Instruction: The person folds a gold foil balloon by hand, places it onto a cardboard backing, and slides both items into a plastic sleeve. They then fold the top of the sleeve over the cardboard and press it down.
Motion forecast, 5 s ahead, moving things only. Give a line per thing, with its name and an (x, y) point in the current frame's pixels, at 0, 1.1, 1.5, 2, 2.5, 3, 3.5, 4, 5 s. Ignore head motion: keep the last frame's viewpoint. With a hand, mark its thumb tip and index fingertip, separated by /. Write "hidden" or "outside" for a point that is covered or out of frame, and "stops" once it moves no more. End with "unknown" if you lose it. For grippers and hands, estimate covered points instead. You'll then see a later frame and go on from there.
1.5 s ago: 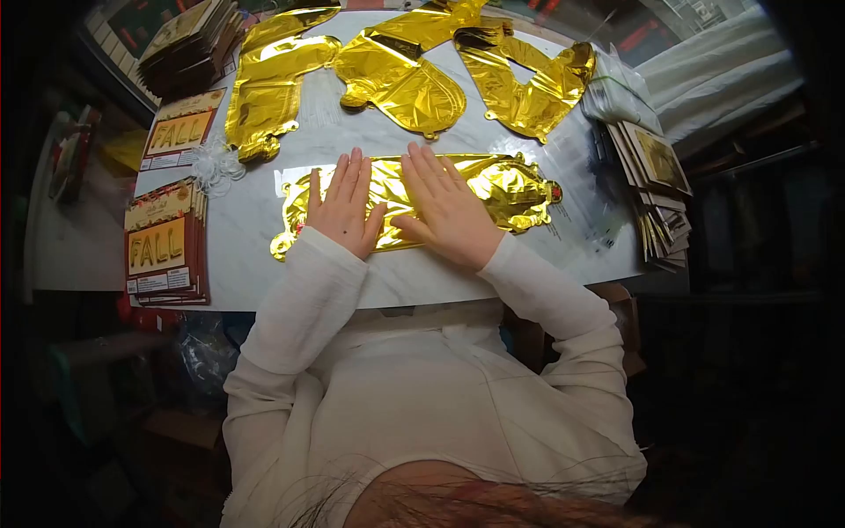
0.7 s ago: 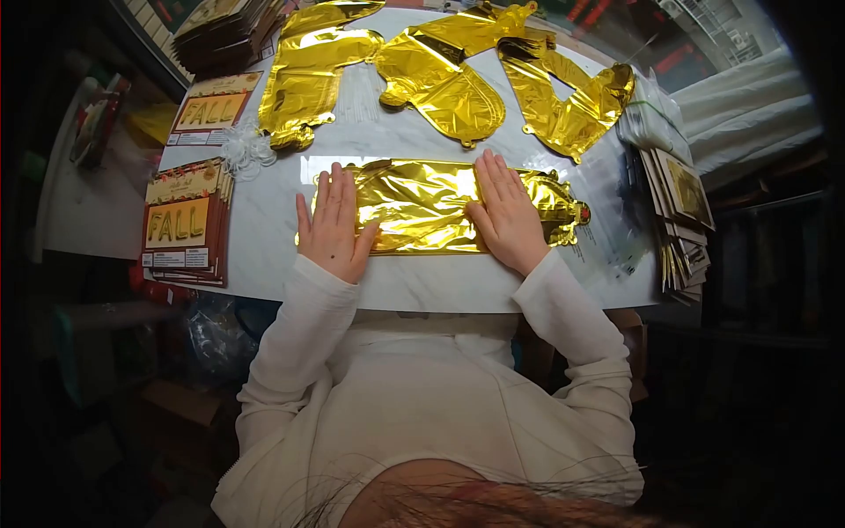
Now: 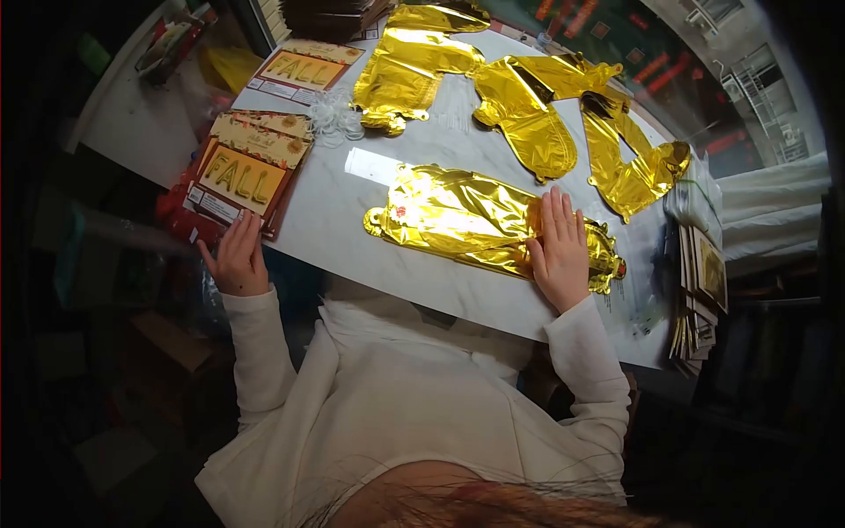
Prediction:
gold foil balloon with red valves: (486, 224) (549, 233) (549, 233) (500, 223) (502, 223) (513, 222) (556, 193) (581, 251) (565, 245)
FALL printed cardboard backing card: (246, 172) (472, 240) (549, 240) (548, 241) (553, 240) (547, 255) (540, 270) (534, 285) (541, 287)
left hand: (256, 239)/(253, 214) (392, 312)/(412, 308) (375, 231)/(361, 200) (370, 218)/(353, 226) (368, 220)/(355, 226) (373, 205)/(364, 216) (622, 246)/(617, 234) (539, 230)/(558, 200) (518, 242)/(521, 197)
right hand: (533, 237)/(550, 195) (526, 275)/(538, 229) (578, 280)/(602, 245) (527, 283)/(541, 242) (529, 279)/(544, 241) unknown

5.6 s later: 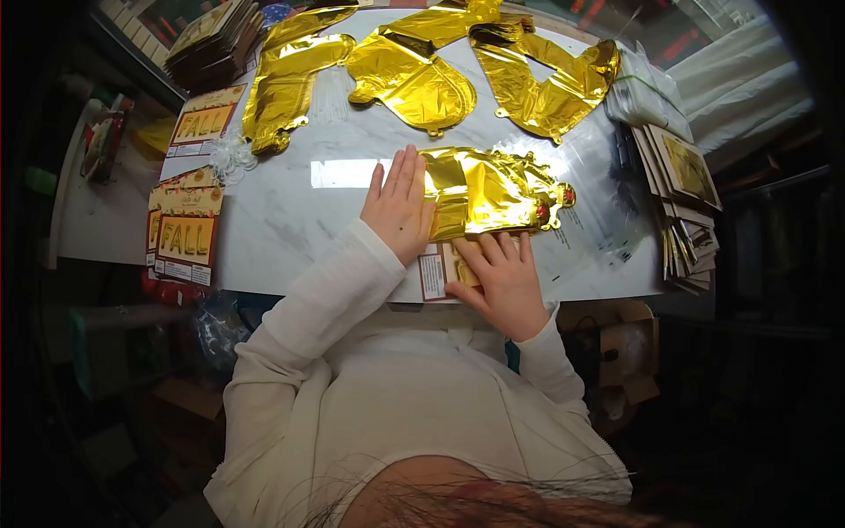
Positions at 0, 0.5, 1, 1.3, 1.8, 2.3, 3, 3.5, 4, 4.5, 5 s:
gold foil balloon with red valves: (481, 193) (484, 194) (488, 195) (496, 198) (484, 200) (437, 200) (449, 203) (400, 239) (416, 235) stops
FALL printed cardboard backing card: (459, 264) (500, 294) (396, 204) (415, 197) (603, 176) (499, 187) (505, 183) (551, 208) (321, 255) (335, 254) (341, 252)
right hand: (454, 283)/(461, 245) (526, 334)/(508, 301) (439, 257)/(422, 217) (439, 249)/(414, 210) (574, 222)/(587, 189) (511, 243)/(495, 201) (513, 241)/(502, 199) (553, 235)/(563, 202) (361, 302)/(326, 278) (412, 293)/(408, 262) (430, 290)/(430, 266)

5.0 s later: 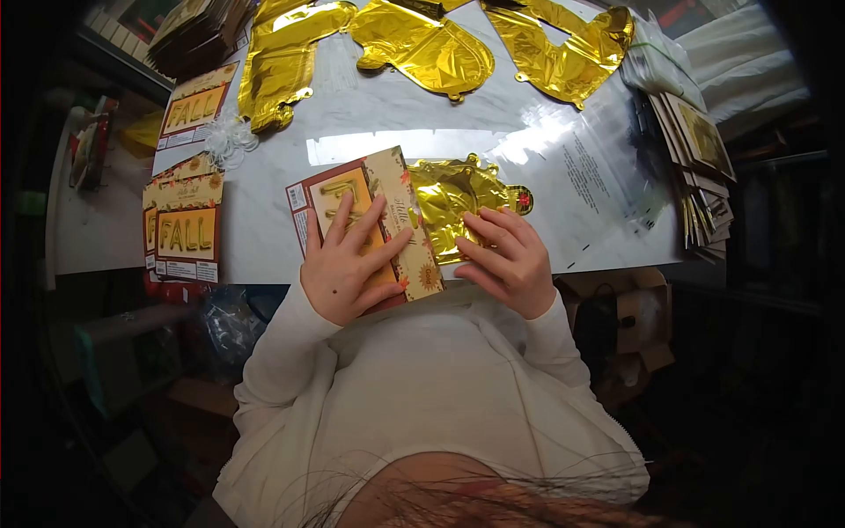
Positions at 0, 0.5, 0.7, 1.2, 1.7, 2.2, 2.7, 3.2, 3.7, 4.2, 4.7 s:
gold foil balloon with red valves: (442, 209) (442, 208) (450, 208) (453, 203) (459, 208) (465, 214) (468, 210) (425, 232) (411, 233) (393, 239) (378, 232)
left hand: (399, 291)/(409, 234) (379, 296)/(395, 235) (393, 291)/(403, 228) (405, 279)/(418, 220) (404, 278)/(418, 221) (408, 277)/(417, 220) (405, 277)/(414, 222) (404, 276)/(406, 221) (408, 281)/(403, 217) (407, 284)/(400, 225) (381, 311)/(390, 301)
right hand: (463, 266)/(463, 240) (464, 263)/(465, 251) (463, 262)/(463, 251) (464, 263)/(470, 253) (485, 204)/(487, 171) (456, 184)/(471, 161) (457, 180)/(473, 159) (390, 189)/(408, 199) (393, 146)/(399, 179) (401, 228)/(392, 191) (396, 243)/(387, 183)

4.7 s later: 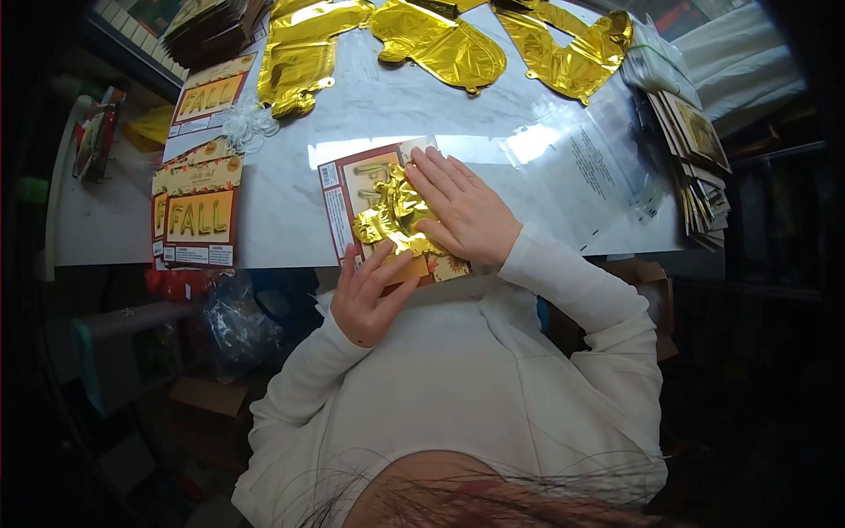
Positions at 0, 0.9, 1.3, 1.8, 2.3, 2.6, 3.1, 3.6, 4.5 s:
gold foil balloon with red valves: (401, 214) (402, 209) (409, 228) (405, 236) (437, 234) (443, 219) (452, 219) (459, 226) (520, 208)
FALL printed cardboard backing card: (385, 218) (277, 187) (344, 174) (338, 177) (338, 177) (338, 177) (338, 177) (338, 177) (346, 187)
left hand: (403, 293)/(413, 281) (284, 300)/(281, 297) (381, 255)/(392, 225) (410, 281)/(423, 261) (380, 229)/(381, 209) (384, 213)/(391, 200) (400, 198)/(413, 206) (387, 190)/(416, 188) (379, 275)/(362, 227)
right hand: (419, 225)/(411, 166) (416, 228)/(412, 164) (416, 227)/(413, 163) (459, 205)/(437, 171) (476, 207)/(459, 194) (486, 189)/(472, 177) (491, 190)/(480, 183) (506, 186)/(499, 193) (576, 173)/(562, 171)

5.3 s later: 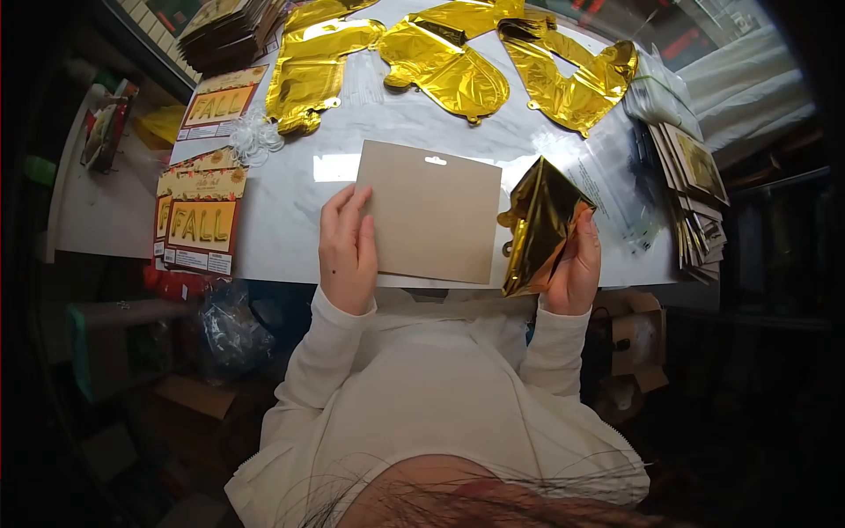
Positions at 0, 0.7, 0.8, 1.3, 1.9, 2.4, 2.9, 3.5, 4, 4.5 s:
gold foil balloon with red valves: (543, 227) (421, 235) (424, 230) (430, 232) (436, 227) stops
left hand: (361, 218)/(364, 189) (378, 210)/(381, 183) (385, 204)/(390, 178) (407, 238)/(408, 190) (445, 247)/(430, 191) stops
right hand: (587, 216)/(572, 200) (472, 203)/(471, 188) (472, 201)/(476, 183) (465, 199)/(468, 187) (469, 215)/(466, 179) (449, 232)/(461, 179) (497, 194)/(490, 171) (481, 188)/(477, 180) (482, 185)/(479, 180) (443, 228)/(458, 176)

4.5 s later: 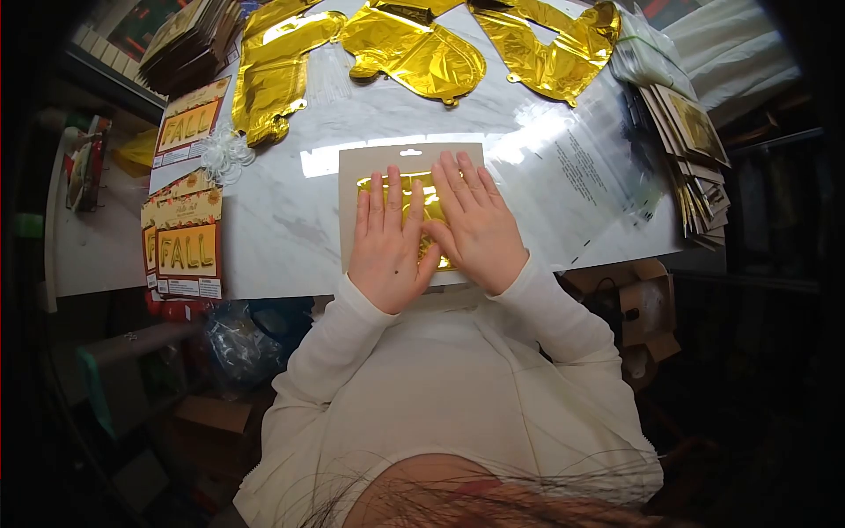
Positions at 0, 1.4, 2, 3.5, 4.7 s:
left hand: (437, 241)/(416, 183) (457, 242)/(446, 180) (455, 240)/(444, 177) (365, 187)/(351, 143) (437, 242)/(411, 176)
right hand: (429, 223)/(438, 166) (499, 233)/(493, 225) (477, 231)/(486, 219) (433, 238)/(431, 190) (439, 238)/(433, 194)

